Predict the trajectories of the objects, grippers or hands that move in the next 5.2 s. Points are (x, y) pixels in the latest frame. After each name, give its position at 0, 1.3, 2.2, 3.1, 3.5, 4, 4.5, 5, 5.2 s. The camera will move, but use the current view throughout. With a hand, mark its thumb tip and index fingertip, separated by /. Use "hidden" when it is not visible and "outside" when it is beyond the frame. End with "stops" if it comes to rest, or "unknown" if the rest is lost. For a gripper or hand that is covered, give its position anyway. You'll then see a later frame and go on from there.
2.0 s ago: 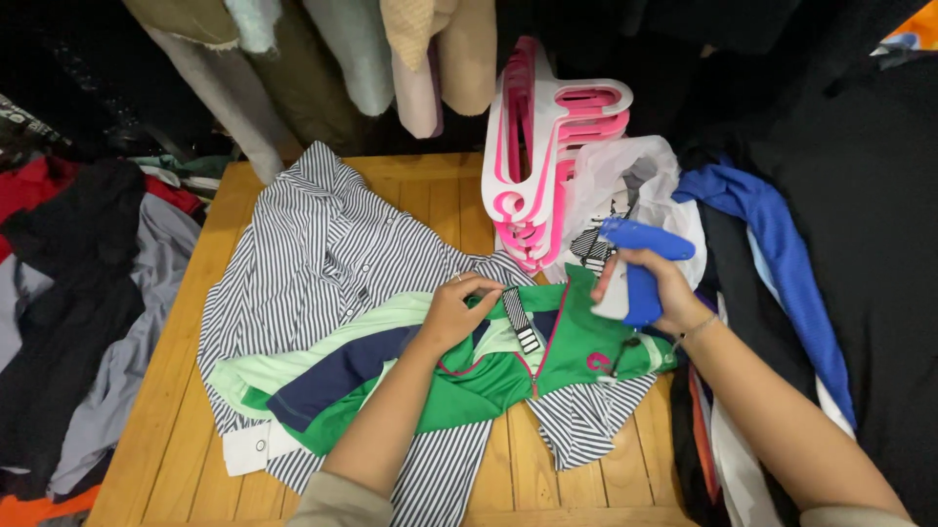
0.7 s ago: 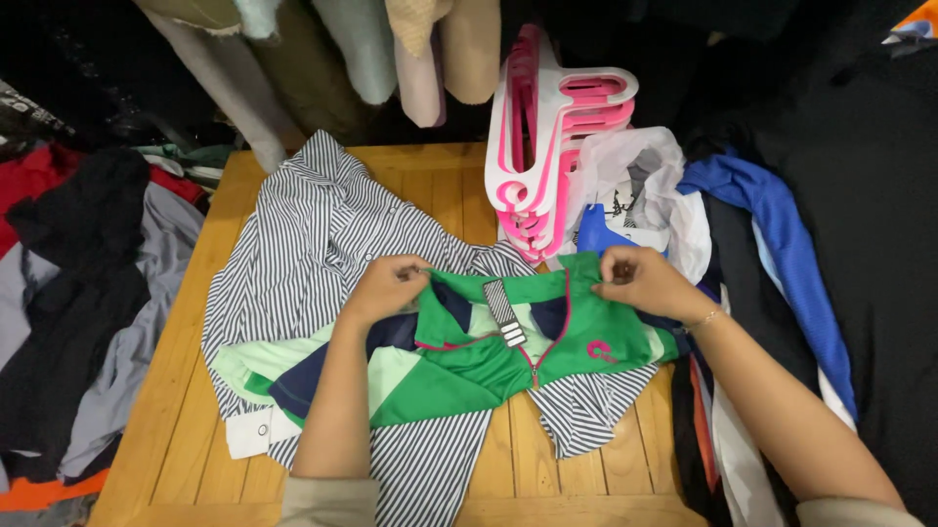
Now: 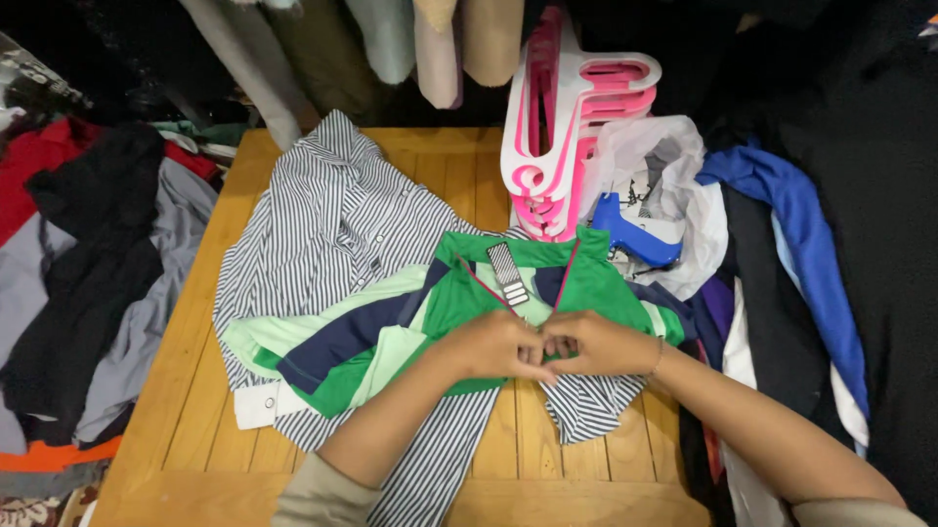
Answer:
green jersey with pink zipper: (462, 322) (465, 322) (467, 344) (461, 340) stops
left hand: (551, 379)/(534, 367) (547, 370)/(540, 373) (562, 430)/(560, 423) (547, 343)/(537, 331) (545, 340)/(545, 332) (545, 332)/(531, 318) (543, 326)/(533, 320) (543, 327)/(525, 307) (561, 370)/(557, 349)
right hand: (543, 371)/(547, 354) (543, 348)/(544, 350) (552, 218)/(560, 227) (556, 319)/(545, 304) (558, 317)/(550, 305) (560, 314)/(551, 304) (565, 299)/(560, 289) (548, 330)/(545, 325) (548, 326)/(544, 322)

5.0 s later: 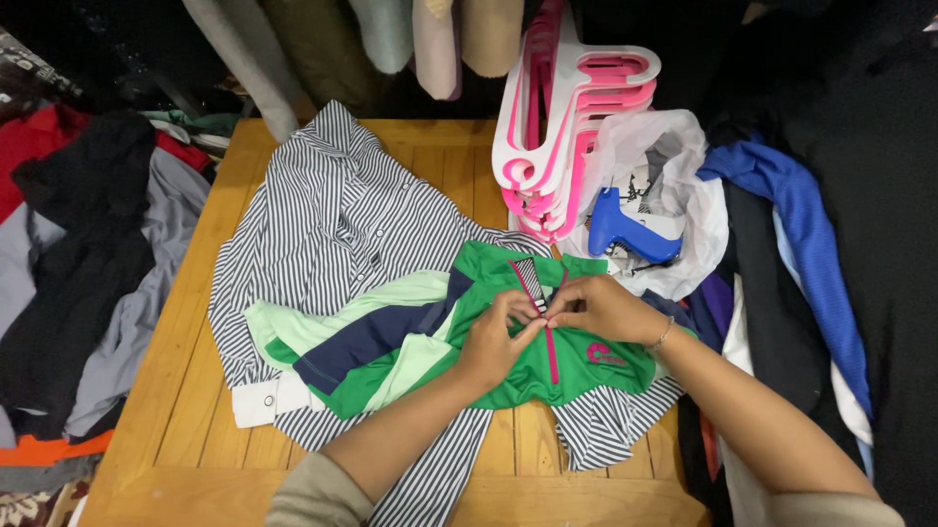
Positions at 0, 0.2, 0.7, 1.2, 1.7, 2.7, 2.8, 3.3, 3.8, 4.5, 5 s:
green jersey with pink zipper: (459, 334) (459, 333) (461, 333) (466, 333) (475, 336) (485, 343) (485, 338) (494, 351) (581, 345) (911, 366) (882, 339)
left hand: (544, 322)/(526, 301) (562, 365)/(558, 344) (552, 344)/(548, 345) (562, 356)/(551, 362) (566, 367)/(555, 372) (476, 284)/(457, 286) (470, 278)/(455, 286) (490, 317)/(470, 314) (659, 305)/(668, 270) outside outside/(929, 215)
right hand: (548, 325)/(546, 320) (549, 321)/(544, 317) (546, 323)/(540, 319) (547, 297)/(541, 292) (539, 272)/(536, 267) (582, 304)/(581, 286) (580, 295)/(582, 279) (599, 308)/(592, 309) (701, 276)/(680, 260) outside outside

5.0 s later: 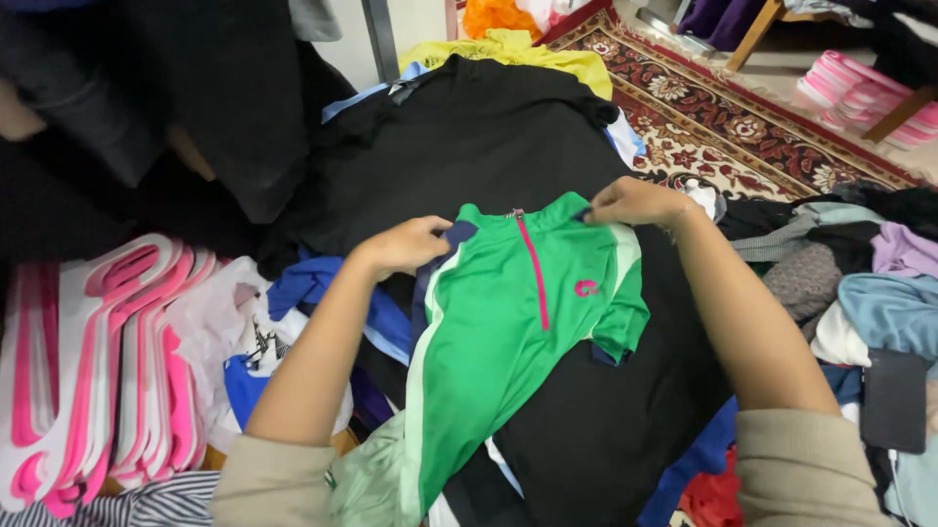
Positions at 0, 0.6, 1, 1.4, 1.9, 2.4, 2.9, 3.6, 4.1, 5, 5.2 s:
green jersey with pink zipper: (498, 337) (467, 279) (440, 222) (428, 203) (436, 210) (445, 203) (437, 209) (439, 213) (465, 222) (510, 247) (516, 240)
left hand: (456, 245)/(457, 233) (402, 174)/(408, 162) (387, 150)/(372, 119) (369, 115)/(343, 77) (369, 151)/(346, 124) (369, 154)/(344, 126) (366, 207)/(341, 224) (381, 240)/(367, 245) (431, 308)/(361, 249) (501, 421)/(506, 377) (514, 428)/(517, 387)
right hand: (581, 219)/(585, 221) (543, 122)/(542, 132) (466, 105)/(488, 62) (445, 75)/(480, 31) (515, 114)/(533, 92) (549, 55)/(553, 34) (534, 162)/(548, 145) (492, 205)/(485, 217) (601, 233)/(588, 224) (704, 229)/(702, 211) (718, 250)/(707, 225)

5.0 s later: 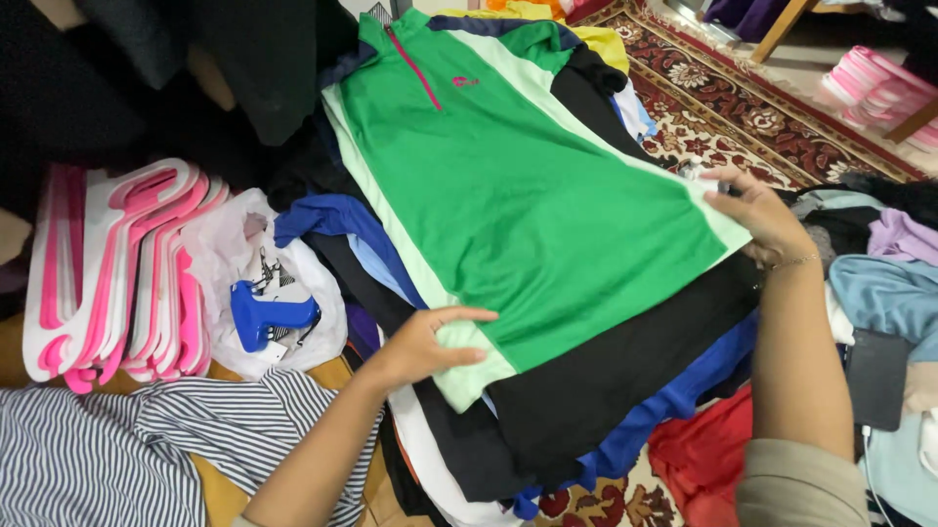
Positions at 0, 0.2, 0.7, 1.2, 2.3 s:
green jersey with pink zipper: (510, 198) (517, 194) (527, 204) (538, 211) (520, 186)
left hand: (485, 356)/(494, 318) (498, 364)/(504, 328) (495, 401)/(510, 352) (518, 198)/(513, 183) (396, 138)/(410, 102)
right hand: (705, 196)/(704, 178) (718, 221)/(710, 196) (721, 233)/(709, 223) (620, 136)/(616, 126) (465, 114)/(461, 102)

